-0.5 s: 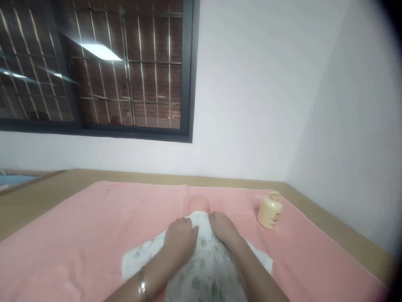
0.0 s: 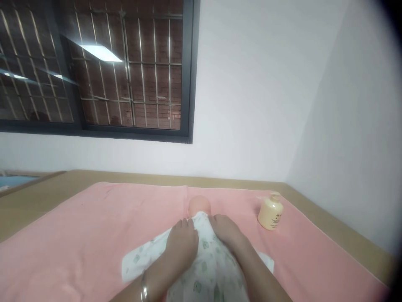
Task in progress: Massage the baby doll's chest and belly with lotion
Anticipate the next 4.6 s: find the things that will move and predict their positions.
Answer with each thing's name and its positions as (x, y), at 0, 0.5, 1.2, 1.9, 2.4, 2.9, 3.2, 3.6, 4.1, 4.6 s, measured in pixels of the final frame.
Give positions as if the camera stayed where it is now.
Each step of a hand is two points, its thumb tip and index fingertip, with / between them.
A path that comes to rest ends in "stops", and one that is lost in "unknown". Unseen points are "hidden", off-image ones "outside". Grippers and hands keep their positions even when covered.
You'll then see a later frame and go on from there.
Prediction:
baby doll in a white and green patterned onesie: (203, 258) (201, 258) (201, 258) (203, 261) (202, 261) (202, 260) (203, 265) (204, 267) (204, 266) (200, 253)
left hand: (193, 230)/(192, 229) (195, 222)/(193, 225) (198, 227)/(194, 227) (199, 229)/(194, 227) (198, 220)/(193, 226) (197, 217)/(192, 223) stops

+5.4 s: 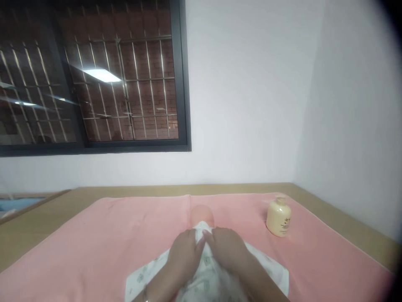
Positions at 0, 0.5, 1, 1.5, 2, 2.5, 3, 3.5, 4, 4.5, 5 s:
right hand: (207, 230)/(213, 245) (211, 226)/(214, 237) (214, 226)/(215, 237) (212, 223)/(215, 238) (211, 227)/(215, 238) (209, 232)/(213, 236) (211, 241)/(213, 244) (212, 246)/(212, 246) (210, 240)/(211, 242) (210, 239)/(212, 242) (211, 237)/(213, 241)

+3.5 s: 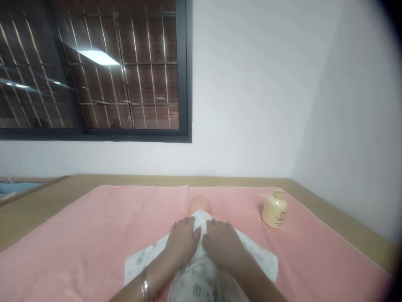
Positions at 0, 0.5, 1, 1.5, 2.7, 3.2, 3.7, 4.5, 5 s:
left hand: (198, 227)/(197, 228) (197, 226)/(197, 224) (197, 228)/(196, 227) (199, 231)/(197, 231) (199, 221)/(195, 225) (199, 222)/(195, 225) (199, 222)/(194, 226) (201, 235)/(194, 223) (200, 232)/(196, 225)
right hand: (209, 234)/(208, 234) (206, 229)/(207, 230) (207, 227)/(209, 231) (208, 226)/(209, 229) (205, 217)/(211, 224) (205, 218)/(210, 223) (205, 218)/(210, 223) (211, 218)/(213, 227) (207, 217)/(211, 227)

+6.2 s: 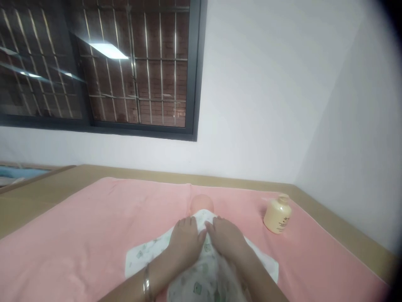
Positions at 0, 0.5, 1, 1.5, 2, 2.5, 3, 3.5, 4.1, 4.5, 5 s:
left hand: (204, 228)/(197, 226) (205, 222)/(198, 230) (202, 223)/(199, 228) (200, 227)/(194, 228) (203, 231)/(197, 230) (202, 221)/(195, 223) (202, 221)/(196, 226) (202, 221)/(196, 227) (211, 238)/(210, 241) (231, 298)/(226, 300) (229, 298)/(226, 298)
right hand: (209, 221)/(213, 230) (208, 220)/(214, 236) (209, 219)/(213, 231) (210, 217)/(215, 229) (209, 214)/(213, 226) (208, 215)/(211, 224) (208, 215)/(212, 225) (208, 215)/(212, 224) (212, 213)/(212, 224) (207, 214)/(201, 201) (195, 231)/(187, 225)

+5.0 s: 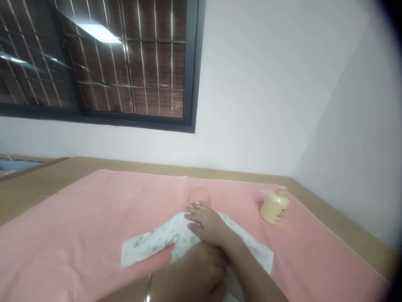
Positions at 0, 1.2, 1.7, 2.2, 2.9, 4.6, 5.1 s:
baby doll in a white and green patterned onesie: (201, 251) (201, 251) (201, 251) (201, 250) (199, 239) (206, 217) (212, 219)
left hand: (225, 287)/(221, 287) (225, 285)/(221, 284) (225, 286)/(220, 289) (223, 283)/(218, 286) (226, 273)/(215, 275) (226, 194)/(224, 204) unknown
right hand: (192, 223)/(183, 217) (191, 234)/(184, 214) (193, 229)/(186, 214) (194, 225)/(187, 212) (195, 224)/(186, 212) (191, 222)/(189, 218) (268, 190)/(257, 174)

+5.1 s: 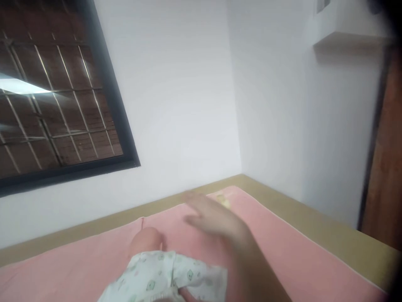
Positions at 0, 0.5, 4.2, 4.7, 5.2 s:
right hand: (187, 219)/(183, 201) (229, 200)/(223, 190) unknown

